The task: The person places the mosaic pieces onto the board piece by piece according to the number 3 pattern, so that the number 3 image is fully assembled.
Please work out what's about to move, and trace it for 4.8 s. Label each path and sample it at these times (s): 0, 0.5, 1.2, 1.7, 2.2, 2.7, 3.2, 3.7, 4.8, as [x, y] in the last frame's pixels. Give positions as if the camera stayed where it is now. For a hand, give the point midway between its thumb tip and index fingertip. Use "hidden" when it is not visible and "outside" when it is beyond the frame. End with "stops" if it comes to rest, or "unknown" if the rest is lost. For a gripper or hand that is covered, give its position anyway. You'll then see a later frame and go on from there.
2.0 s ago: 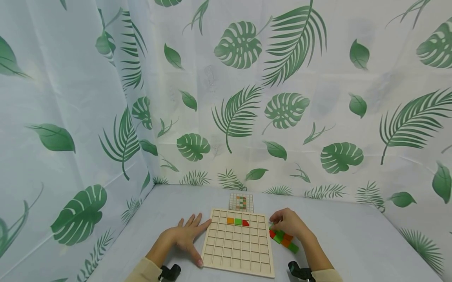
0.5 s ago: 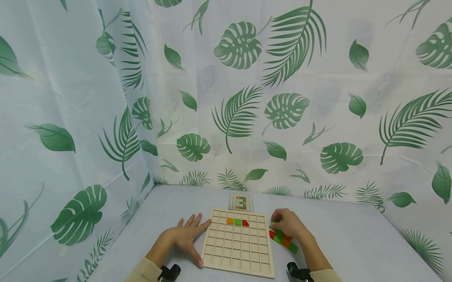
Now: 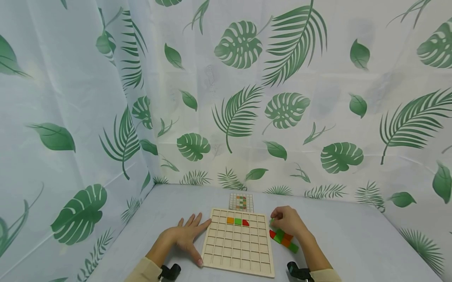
green square mosaic tile: [273, 221] [270, 216] [265, 214] [259, 213] [253, 214] [250, 216] [247, 224] [247, 227] [246, 228]
right hand: [278, 220] [277, 215] [270, 211] [266, 210] [260, 212] [258, 214] [255, 221] [254, 224] [254, 225]

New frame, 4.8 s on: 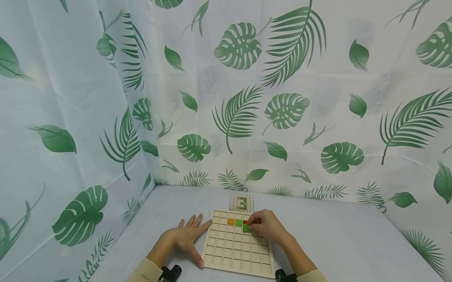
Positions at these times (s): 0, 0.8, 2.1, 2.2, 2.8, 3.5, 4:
right hand: [255, 226] [255, 228] [254, 231] [254, 231] [255, 227] [263, 217] [270, 215]

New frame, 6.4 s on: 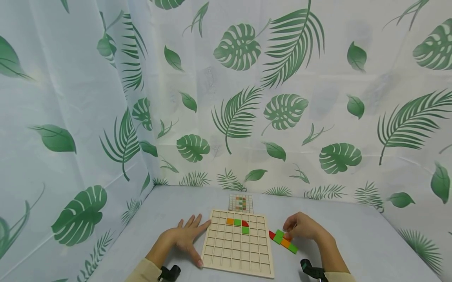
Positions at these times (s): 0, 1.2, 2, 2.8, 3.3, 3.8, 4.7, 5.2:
orange square mosaic tile: [287, 237] [287, 233] [279, 212] [262, 214] [256, 218] [252, 220] [246, 230] [245, 235]
right hand: [291, 233] [293, 231] [286, 211] [269, 211] [263, 215] [259, 217] [253, 225] [251, 231]

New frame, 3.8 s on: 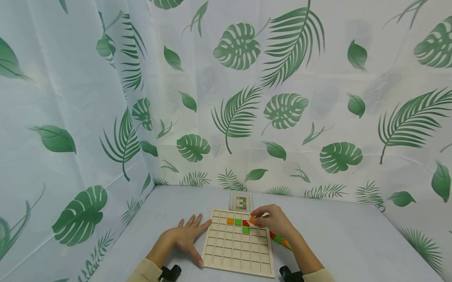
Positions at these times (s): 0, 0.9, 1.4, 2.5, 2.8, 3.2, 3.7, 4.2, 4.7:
orange square mosaic tile: [253, 220] [247, 229] [246, 235] stops
right hand: [259, 217] [253, 225] [252, 231] [252, 234] [252, 236] [252, 237] [252, 238] [253, 232] [261, 216]

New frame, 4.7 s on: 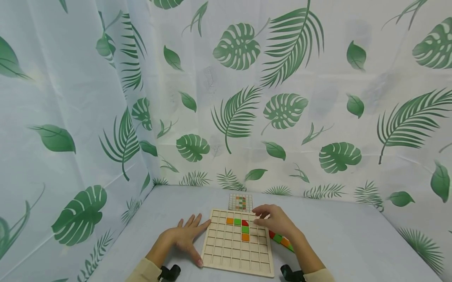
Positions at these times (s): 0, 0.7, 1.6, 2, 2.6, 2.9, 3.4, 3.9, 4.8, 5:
green square mosaic tile: hidden [279, 232] [279, 232] [279, 232] [279, 232] [279, 231] [279, 230] [279, 228] [273, 221] [268, 220]
right hand: [260, 216] [270, 214] [277, 216] [279, 220] [282, 226] [284, 229] [285, 230] [284, 229] [277, 219] [273, 217]

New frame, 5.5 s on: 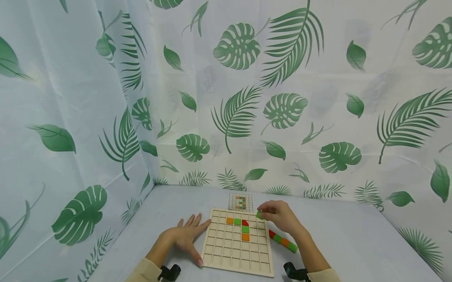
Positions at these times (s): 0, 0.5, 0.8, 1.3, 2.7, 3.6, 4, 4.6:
green square mosaic tile: [260, 215] [247, 213] [239, 217] [238, 223] [237, 231] [237, 235] stops
right hand: [266, 212] [253, 211] [246, 215] [244, 220] [242, 227] [243, 231] stops

